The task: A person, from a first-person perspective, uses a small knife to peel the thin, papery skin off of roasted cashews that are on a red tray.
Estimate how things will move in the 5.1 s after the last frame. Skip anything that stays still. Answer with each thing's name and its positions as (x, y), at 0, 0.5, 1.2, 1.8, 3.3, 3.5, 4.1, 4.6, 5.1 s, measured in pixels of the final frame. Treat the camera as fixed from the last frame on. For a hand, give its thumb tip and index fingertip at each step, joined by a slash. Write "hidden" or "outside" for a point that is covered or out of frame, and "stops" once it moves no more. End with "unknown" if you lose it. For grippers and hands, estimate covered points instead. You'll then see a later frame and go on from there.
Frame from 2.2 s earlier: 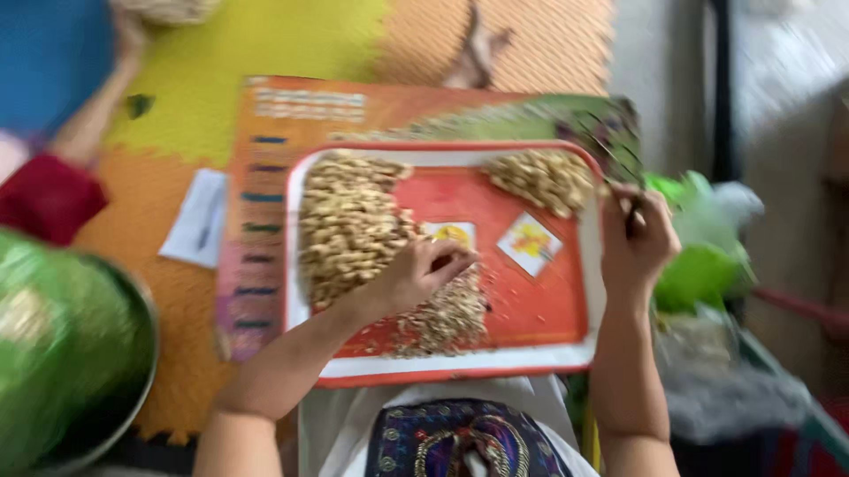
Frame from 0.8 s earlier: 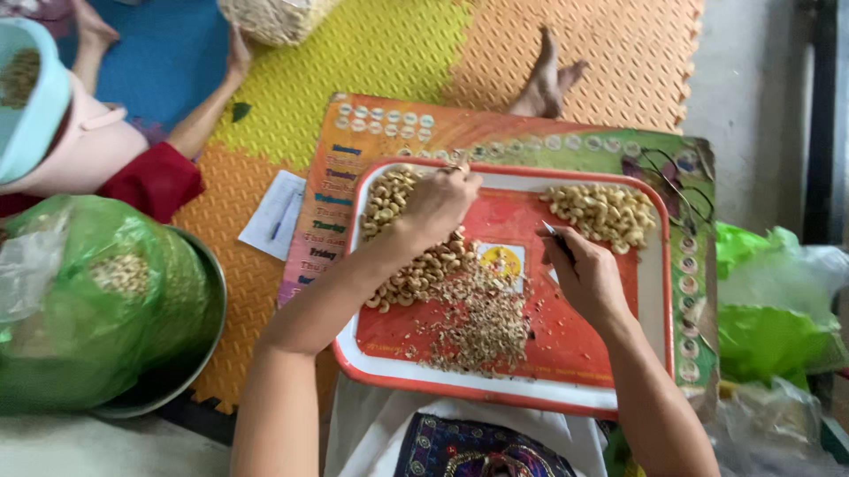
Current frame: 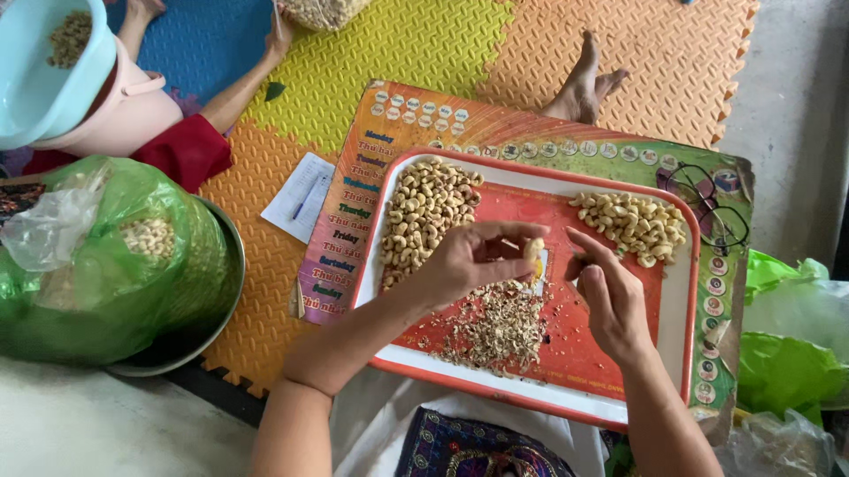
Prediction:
small dark-handled knife: (580, 260) (564, 300) hidden hidden (568, 283) (549, 298) (547, 307) hidden hidden
cashew nut: (533, 249) (516, 272) (524, 302) (524, 305) (521, 276) (524, 270) (524, 289) (521, 295) (527, 296)
left hand: (524, 274)/(539, 242) (511, 297)/(522, 259) (519, 327)/(530, 296) (521, 332)/(528, 300) (515, 300)/(523, 263) (520, 293)/(529, 260) (520, 313)/(530, 283) (521, 322)/(522, 288) (527, 317)/(520, 290)
right hand: (587, 271)/(570, 242) (562, 313)/(558, 281) (560, 325)/(537, 310) (562, 323)/(535, 306) (574, 305)/(561, 269) (555, 315)/(546, 276) (552, 320)/(539, 284) (554, 318)/(530, 291) (553, 309)/(531, 280)

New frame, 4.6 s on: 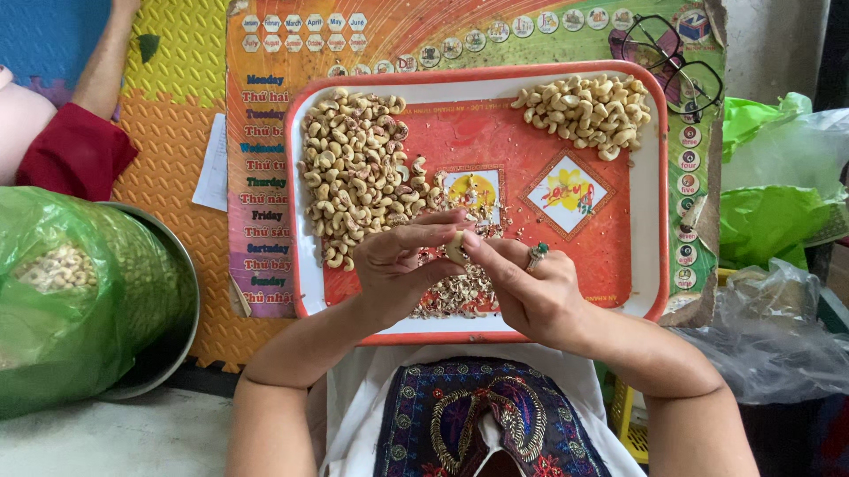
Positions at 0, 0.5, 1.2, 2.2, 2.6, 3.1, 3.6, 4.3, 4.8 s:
small dark-handled knife: hidden hidden (475, 249) (474, 273) (473, 268) hidden hidden (491, 241) (479, 255)
cashew nut: (456, 248) (464, 247) (446, 217) (453, 255) (452, 251) (452, 243) stops
left hand: (464, 278)/(454, 240) (469, 271)/(455, 242) (434, 226)/(440, 201) (454, 288)/(451, 244) (457, 284)/(450, 242) (461, 276)/(449, 232) (466, 270)/(442, 212) (455, 266)/(445, 215) (464, 273)/(450, 225)
right hand: (497, 268)/(459, 248) (496, 255)/(458, 233) (493, 263)/(458, 230) (491, 285)/(465, 251) (491, 272)/(460, 249) (494, 266)/(458, 244) (496, 261)/(460, 233) (509, 260)/(485, 217) (497, 264)/(471, 240)

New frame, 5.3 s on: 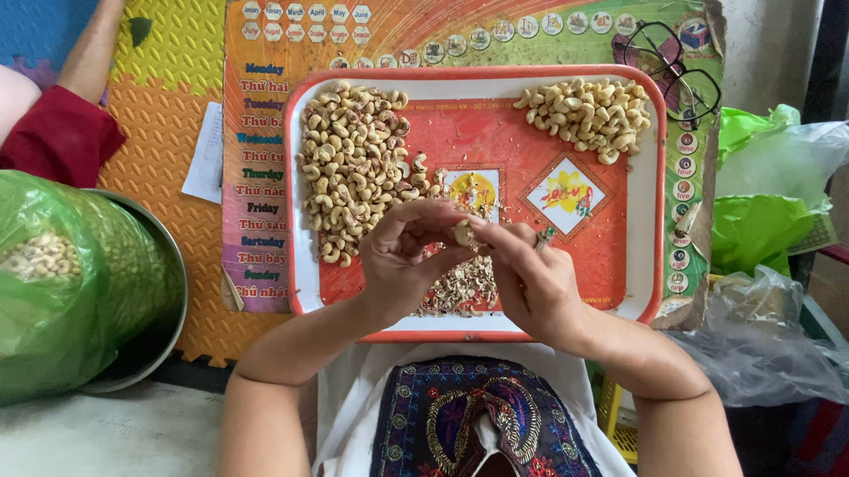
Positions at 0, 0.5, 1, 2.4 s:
small dark-handled knife: (490, 243) (495, 232) (495, 262) (483, 259)
cashew nut: (464, 233) (448, 223) (462, 241) (463, 244)
left hand: (474, 263)/(453, 216) (449, 252)/(443, 211) (462, 270)/(459, 230) (465, 272)/(462, 233)
right hand: (501, 254)/(477, 228) (513, 256)/(490, 212) (505, 277)/(483, 238) (510, 274)/(483, 245)

